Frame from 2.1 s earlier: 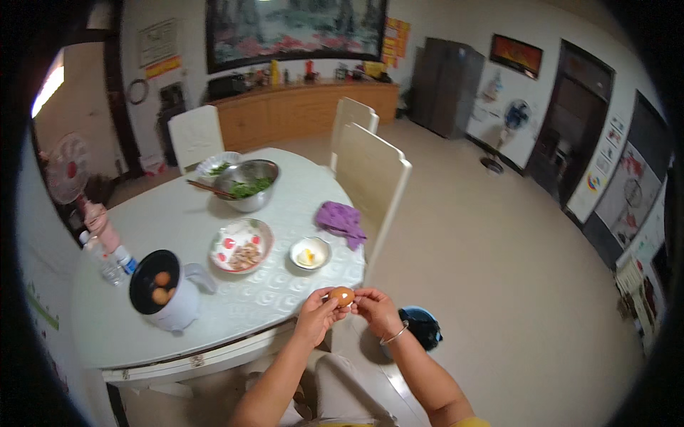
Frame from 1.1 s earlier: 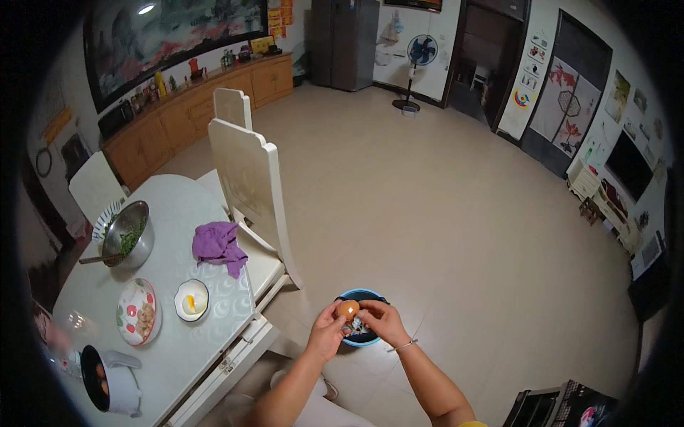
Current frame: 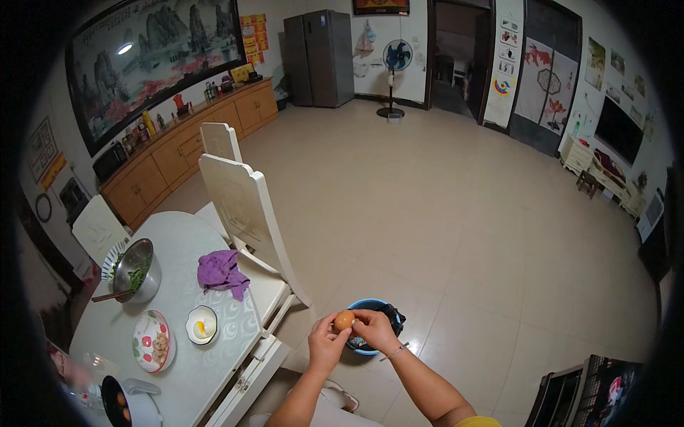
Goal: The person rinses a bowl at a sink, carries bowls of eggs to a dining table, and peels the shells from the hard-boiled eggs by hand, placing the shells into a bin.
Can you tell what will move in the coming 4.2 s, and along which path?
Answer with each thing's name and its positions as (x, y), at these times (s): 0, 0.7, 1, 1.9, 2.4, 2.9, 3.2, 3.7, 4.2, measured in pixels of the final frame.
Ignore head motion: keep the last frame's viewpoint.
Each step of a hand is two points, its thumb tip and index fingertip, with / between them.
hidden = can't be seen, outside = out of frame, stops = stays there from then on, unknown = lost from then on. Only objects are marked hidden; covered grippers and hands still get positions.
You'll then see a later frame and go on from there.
brown hard-boiled egg: (343, 319) (341, 320) (345, 319) (337, 317) (344, 319) (347, 321) (344, 323) (345, 314) (353, 309)
left hand: (348, 330)/(336, 313) (340, 326)/(335, 314) (344, 324)/(339, 312) (332, 318)/(336, 314) (338, 322)/(340, 315) (347, 322)/(346, 314) (345, 322)/(343, 316) (342, 316)/(342, 308) (351, 311)/(351, 303)
right hand: (354, 321)/(347, 315) (353, 318)/(349, 314) (355, 318)/(351, 313) (372, 303)/(368, 299) (359, 314)/(356, 309) (356, 318)/(354, 313) (352, 319)/(350, 314) (356, 310)/(354, 307) (365, 305)/(361, 301)

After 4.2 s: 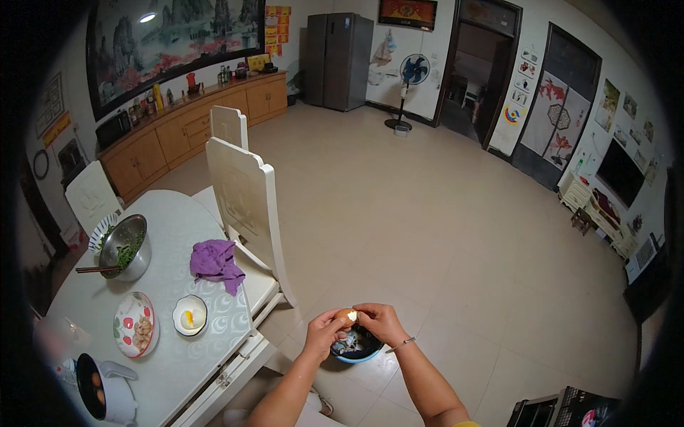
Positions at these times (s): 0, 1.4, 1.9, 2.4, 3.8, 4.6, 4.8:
brown hard-boiled egg: (346, 317) (343, 318) (344, 322) (336, 318) (327, 330) (341, 331) (340, 332)
left hand: (344, 318)/(344, 310) (335, 322)/(338, 312) (346, 326)/(338, 315) (333, 319)/(332, 315) (323, 332)/(322, 326) (340, 334)/(337, 326) (339, 335)/(335, 326)
right hand: (359, 314)/(355, 309) (357, 316)/(355, 315) (354, 323)/(350, 321) (368, 312)/(366, 308) (371, 319)/(369, 313) (351, 331)/(349, 325) (351, 331)/(347, 326)

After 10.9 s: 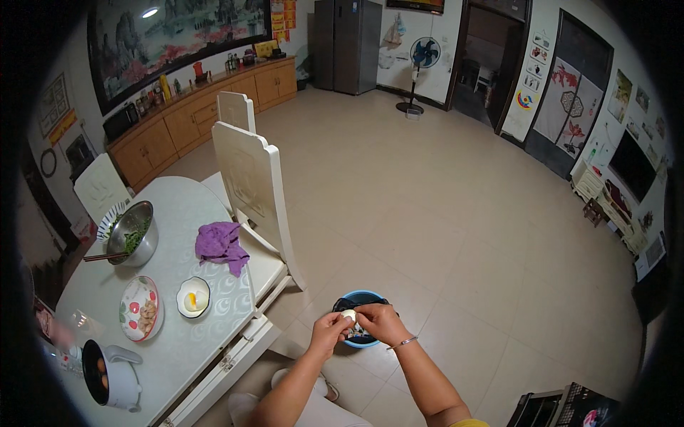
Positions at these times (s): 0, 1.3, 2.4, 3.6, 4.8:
left hand: (349, 318)/(349, 316) (342, 316)/(340, 311) (332, 312)/(344, 313) (329, 315)/(342, 315) (343, 321)/(344, 314)
right hand: (359, 316)/(358, 310) (358, 314)/(358, 309) (372, 306)/(373, 304) (371, 307)/(371, 307) (360, 316)/(361, 317)

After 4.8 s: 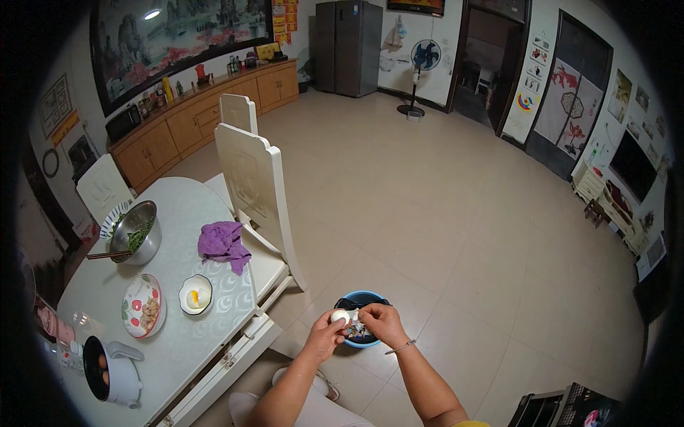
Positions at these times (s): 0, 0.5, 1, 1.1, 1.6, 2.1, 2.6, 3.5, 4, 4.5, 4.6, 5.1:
brown hard-boiled egg: (340, 318) (339, 324) (347, 317) (347, 319) (346, 321) (342, 319) (344, 320) (330, 315) (322, 306) (322, 301) (324, 296) (319, 308)
left hand: (344, 319)/(344, 312) (332, 323)/(339, 313) (351, 323)/(347, 313) (352, 323)/(347, 313) (341, 324)/(348, 314) (347, 325)/(349, 312) (350, 325)/(341, 308) (322, 317)/(333, 307) (315, 309)/(322, 302) (319, 304)/(318, 295) (321, 301)/(320, 291) (313, 308)/(318, 303)
right hand: (360, 314)/(361, 316) (367, 310)/(367, 312) (358, 316)/(358, 313) (357, 317)/(358, 315) (362, 315)/(363, 315) (354, 321)/(352, 317) (359, 320)/(359, 320) (371, 316)/(373, 318) (373, 319)/(375, 322) (381, 317)/(383, 319) (386, 315)/(388, 318) (394, 308)/(397, 310)

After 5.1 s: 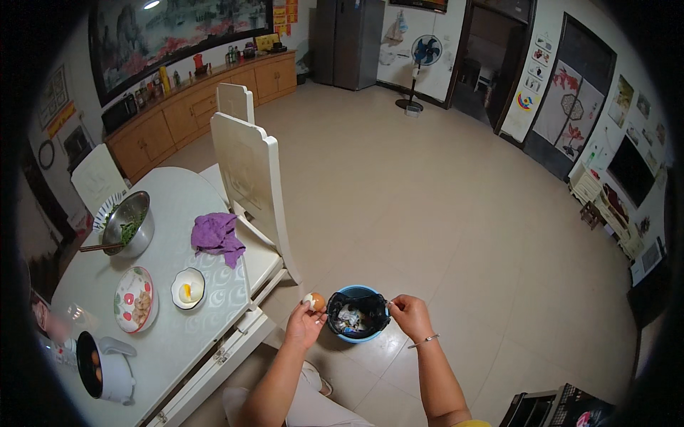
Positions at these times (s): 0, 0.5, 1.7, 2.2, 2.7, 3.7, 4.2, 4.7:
brown hard-boiled egg: (314, 302) (319, 305) (345, 282) (348, 300) (346, 304) (349, 308) stops
left hand: (308, 303)/(313, 298) (311, 305)/(318, 300) (339, 283)/(344, 278) (351, 307)/(347, 290) (349, 308)/(346, 295) (345, 309)/(349, 296) (355, 313)/(349, 297) (355, 314)/(345, 300)
right hand: (391, 304)/(393, 306) (378, 299)/(379, 297) (369, 298)/(374, 295) (355, 305)/(357, 294) (354, 311)/(354, 300) (363, 304)/(359, 300) stops

